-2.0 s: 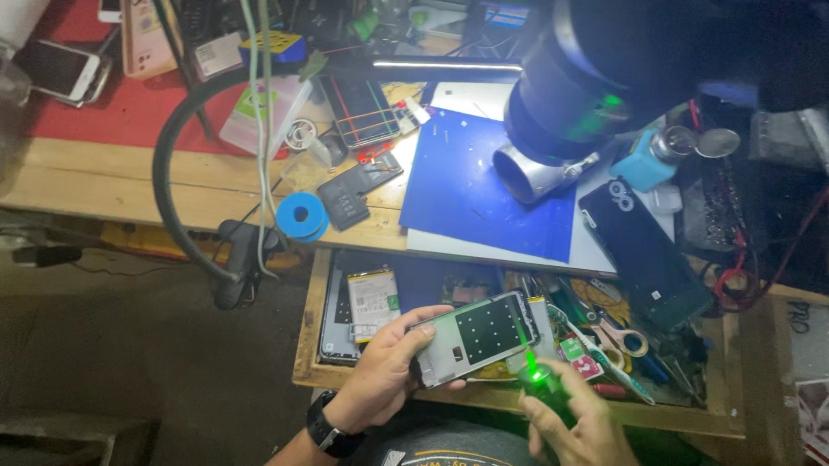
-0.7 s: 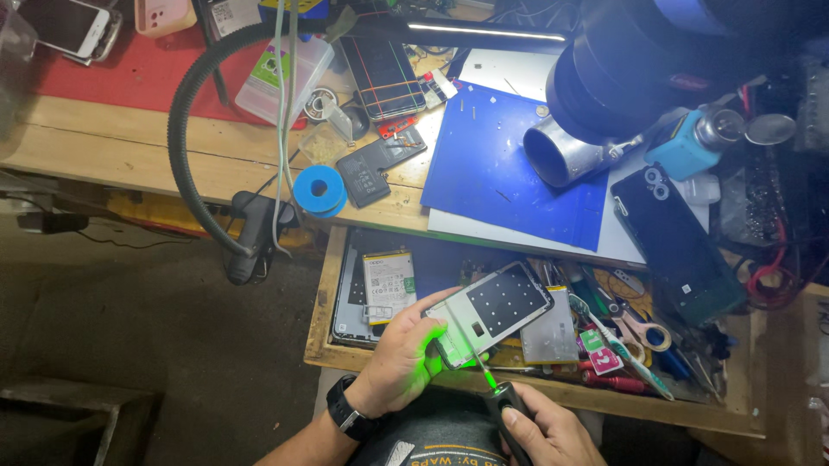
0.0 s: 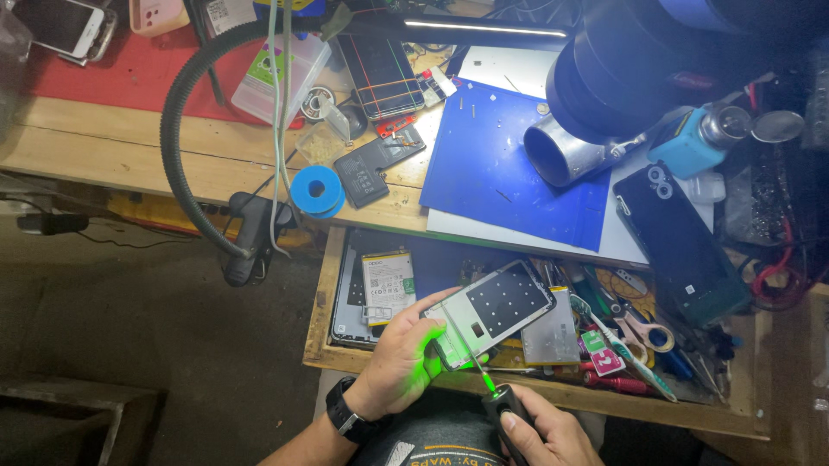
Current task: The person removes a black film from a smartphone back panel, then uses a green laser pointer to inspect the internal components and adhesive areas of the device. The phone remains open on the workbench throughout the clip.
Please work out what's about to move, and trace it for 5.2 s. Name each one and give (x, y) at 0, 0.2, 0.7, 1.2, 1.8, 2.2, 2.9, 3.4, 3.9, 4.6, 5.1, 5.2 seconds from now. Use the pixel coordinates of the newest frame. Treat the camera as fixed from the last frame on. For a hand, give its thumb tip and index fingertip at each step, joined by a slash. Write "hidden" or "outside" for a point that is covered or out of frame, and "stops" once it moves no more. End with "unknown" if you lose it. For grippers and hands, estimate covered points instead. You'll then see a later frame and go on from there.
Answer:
black rotary tool with green light: (506, 410) (505, 411) (506, 410) (509, 409) (522, 398) (537, 389) (517, 406) (519, 408) (516, 407) (527, 398) (523, 413) (521, 416)
right hand: (508, 418)/(492, 386) (508, 419)/(490, 386) (507, 417)/(490, 385) (509, 412)/(492, 385) (524, 397)/(508, 382) (536, 384)/(520, 382) (519, 405)/(503, 386) (521, 411)/(504, 385) (517, 406)/(502, 386) (526, 397)/(513, 394) (527, 417)/(508, 389) (527, 423)/(507, 394)

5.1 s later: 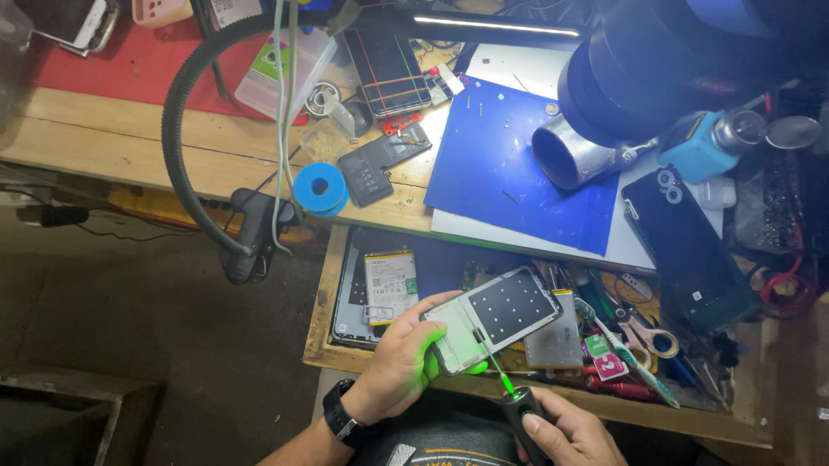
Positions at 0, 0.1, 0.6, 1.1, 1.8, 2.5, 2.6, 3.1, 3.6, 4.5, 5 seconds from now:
phone frame with black dotted film: (492, 320) (492, 321) (496, 325) (496, 324) (493, 324) (491, 326) (490, 326) (493, 328) (487, 371) (485, 380) (484, 385)
black rotary tool with green light: (523, 413) (521, 416) (518, 418) (516, 416) (515, 417) (520, 415) (523, 414) (529, 413) (575, 409) (583, 412) (577, 409)
left hand: (442, 324)/(462, 297) (443, 323)/(463, 296) (445, 311)/(466, 301) (444, 311)/(466, 301) (445, 312)/(467, 302) (444, 314)/(466, 305) (443, 314)/(465, 306) (445, 315)/(467, 306) (452, 330)/(474, 336) (452, 331)/(473, 343) (456, 337)/(475, 346)
right hand: (527, 417)/(509, 389) (527, 423)/(508, 394) (522, 426)/(506, 397) (519, 423)/(503, 395) (519, 424)/(502, 394) (524, 422)/(505, 392) (527, 420)/(508, 391) (529, 421)/(513, 388) (567, 421)/(554, 381) (579, 428)/(564, 387) (569, 425)/(555, 364)

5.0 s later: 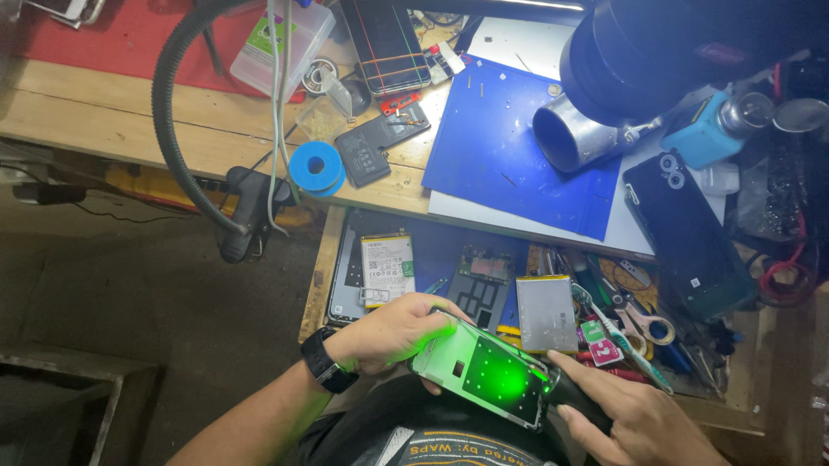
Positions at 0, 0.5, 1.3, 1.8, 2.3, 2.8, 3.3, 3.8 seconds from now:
phone frame with black dotted film: (482, 370) (483, 380) (479, 375) (478, 379) (478, 383) stops
black rotary tool with green light: (574, 396) (568, 385) (572, 411) (567, 411) (563, 402) (563, 405) (594, 431) (575, 427)
left hand: (454, 323)/(473, 332) (455, 341)/(478, 339) (459, 325)/(476, 334) (459, 327)/(475, 337) (461, 333)/(477, 342) stops
right hand: (565, 412)/(553, 351) (566, 403)/(563, 340) (571, 432)/(564, 374) (563, 426)/(554, 369) (561, 419)/(543, 360) (562, 421)/(544, 365) (593, 445)/(569, 389) (576, 443)/(553, 387)

